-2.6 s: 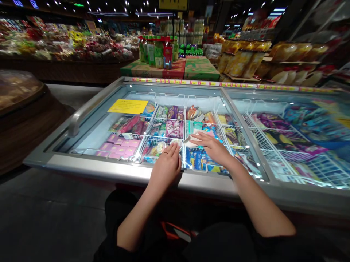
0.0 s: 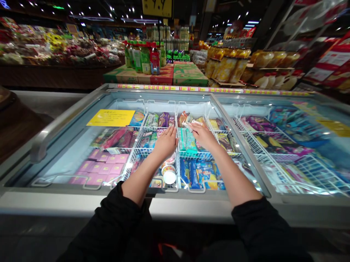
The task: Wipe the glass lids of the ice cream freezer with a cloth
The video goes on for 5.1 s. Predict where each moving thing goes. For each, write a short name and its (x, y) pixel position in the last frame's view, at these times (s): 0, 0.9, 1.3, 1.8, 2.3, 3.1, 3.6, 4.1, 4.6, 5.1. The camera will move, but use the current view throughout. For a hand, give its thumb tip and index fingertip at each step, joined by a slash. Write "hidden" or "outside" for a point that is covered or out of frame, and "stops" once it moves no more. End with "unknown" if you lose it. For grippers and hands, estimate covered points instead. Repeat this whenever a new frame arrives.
white cloth: (191, 126) (183, 122) (190, 118) (193, 119) (189, 120) (180, 113) (180, 120) (179, 118) (185, 115) (183, 114)
left hand: (177, 138)/(176, 129) (176, 138)/(175, 129) (177, 138)/(175, 128) (178, 138)/(176, 128) (178, 138)/(175, 129) (178, 138)/(176, 129) (177, 137)/(176, 128) (191, 127)/(186, 117) (191, 122)/(191, 117) (189, 123)/(190, 118)
right hand: (193, 131)/(185, 124) (184, 129)/(174, 122) (186, 123)/(182, 116) (190, 125)/(186, 119) (188, 125)/(182, 120) (180, 116)/(178, 110) (188, 119)/(185, 111) (196, 125)/(195, 118) stops

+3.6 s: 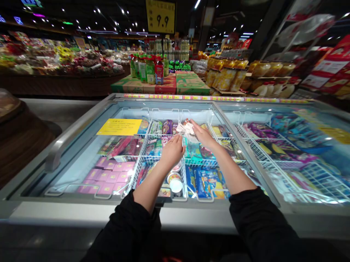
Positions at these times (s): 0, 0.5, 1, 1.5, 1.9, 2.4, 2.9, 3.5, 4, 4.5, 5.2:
white cloth: (185, 129) (184, 127) (189, 123) (188, 123) (188, 129) (186, 128) (179, 124) (179, 122) (179, 121) (173, 117) (183, 119)
left hand: (183, 146)/(182, 136) (196, 135)/(191, 126) (195, 130)/(195, 125) (193, 132)/(194, 126) (193, 139)/(192, 134) (193, 135)/(191, 130) (188, 130)/(187, 126) (188, 128)/(184, 123) (186, 126)/(185, 121) (182, 122)/(180, 118) (191, 124)/(190, 120)
right hand: (193, 128)/(189, 120) (201, 134)/(199, 127) (202, 132)/(200, 126) (203, 133)/(201, 126) (203, 133)/(202, 127) (203, 133)/(200, 127) (200, 126)/(198, 121) stops

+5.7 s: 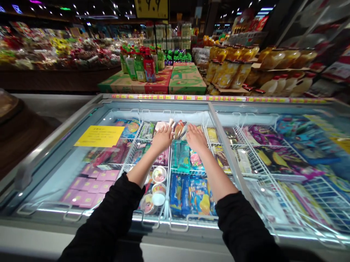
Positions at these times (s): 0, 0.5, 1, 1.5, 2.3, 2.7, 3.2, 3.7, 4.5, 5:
white cloth: (164, 127) (165, 117) (167, 112) (174, 113) (170, 107) (174, 108) (169, 107) (167, 102) (178, 105) (175, 106)
left hand: (172, 133)/(171, 128) (173, 122)/(173, 118) (174, 117)/(174, 112) (179, 118)/(181, 112) (176, 111)/(176, 107) (180, 114)/(180, 109) (177, 110)/(175, 110) (174, 104)/(172, 105) (185, 109)/(182, 107) (185, 109)/(182, 110)
right hand: (188, 133)/(188, 126) (184, 123)/(187, 118) (184, 122)/(186, 117) (184, 122)/(186, 117) (183, 121)/(184, 115) (183, 121)/(184, 116) (182, 120)/(183, 114) (182, 121)/(184, 115) (186, 119)/(191, 114) (191, 118)/(194, 113)

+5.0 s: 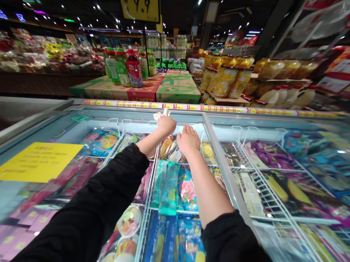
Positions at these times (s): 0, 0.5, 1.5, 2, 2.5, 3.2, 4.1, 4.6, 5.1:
white cloth: (162, 115) (163, 112) (171, 120) (168, 128) (161, 130) (168, 143) (156, 184) (150, 191) (157, 190)
left hand: (174, 120)/(171, 120) (174, 116)/(171, 114) (177, 128)/(179, 122) (176, 138)/(177, 131) (170, 139)/(171, 132) (177, 157)/(178, 145) (160, 214)/(167, 186) (156, 224)/(164, 194) (164, 227)/(169, 194)
right hand: (181, 133)/(185, 126) (181, 132)/(185, 126) (184, 133)/(186, 125) (186, 132)/(186, 124) (185, 160)/(186, 148) (188, 172)/(186, 156) (189, 170)/(187, 156) (189, 175)/(188, 158) (182, 199)/(187, 174)

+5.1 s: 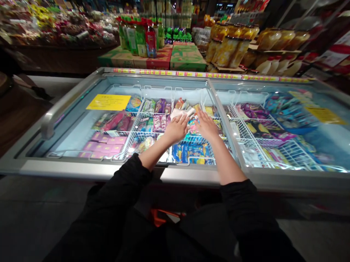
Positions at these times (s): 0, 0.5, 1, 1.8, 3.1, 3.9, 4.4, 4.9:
white cloth: (182, 114) (170, 114) (162, 113) (176, 106) (184, 127) (161, 135) (166, 149) (170, 163)
left hand: (187, 127)/(187, 118) (180, 125)/(179, 116) (172, 122)/(169, 114) (185, 116)/(183, 109) (189, 143)/(191, 130) (167, 151)/(171, 139) (168, 166)/(175, 155) (167, 179)/(176, 168)
right hand: (194, 121)/(196, 112) (196, 120)/(196, 112) (197, 120)/(196, 112) (196, 121)/(195, 113) (194, 127)/(192, 116) (192, 148)/(190, 137) (193, 149)/(190, 138) (193, 149)/(189, 139)

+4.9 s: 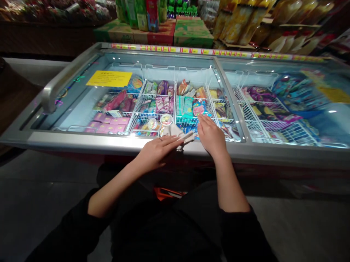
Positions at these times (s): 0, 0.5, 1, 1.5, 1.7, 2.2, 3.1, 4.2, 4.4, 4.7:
white cloth: (176, 135) (181, 132) (183, 126) (192, 126) (180, 140) (196, 136) (203, 126) (197, 122) (206, 129) (198, 124)
left hand: (173, 150)/(183, 141) (181, 146)/(188, 140) (186, 135)/(188, 106) (167, 131)/(177, 117) (170, 133)/(182, 120) (170, 136)/(184, 123) (182, 126)/(191, 116) stops
right hand: (200, 124)/(195, 115) (200, 124)/(195, 115) (189, 131)/(192, 113) (194, 137)/(185, 127) (186, 145)/(176, 136) (196, 148)/(189, 135) (202, 137)/(201, 123) (197, 134)/(193, 121) (208, 141)/(205, 128) (195, 133)/(194, 122)

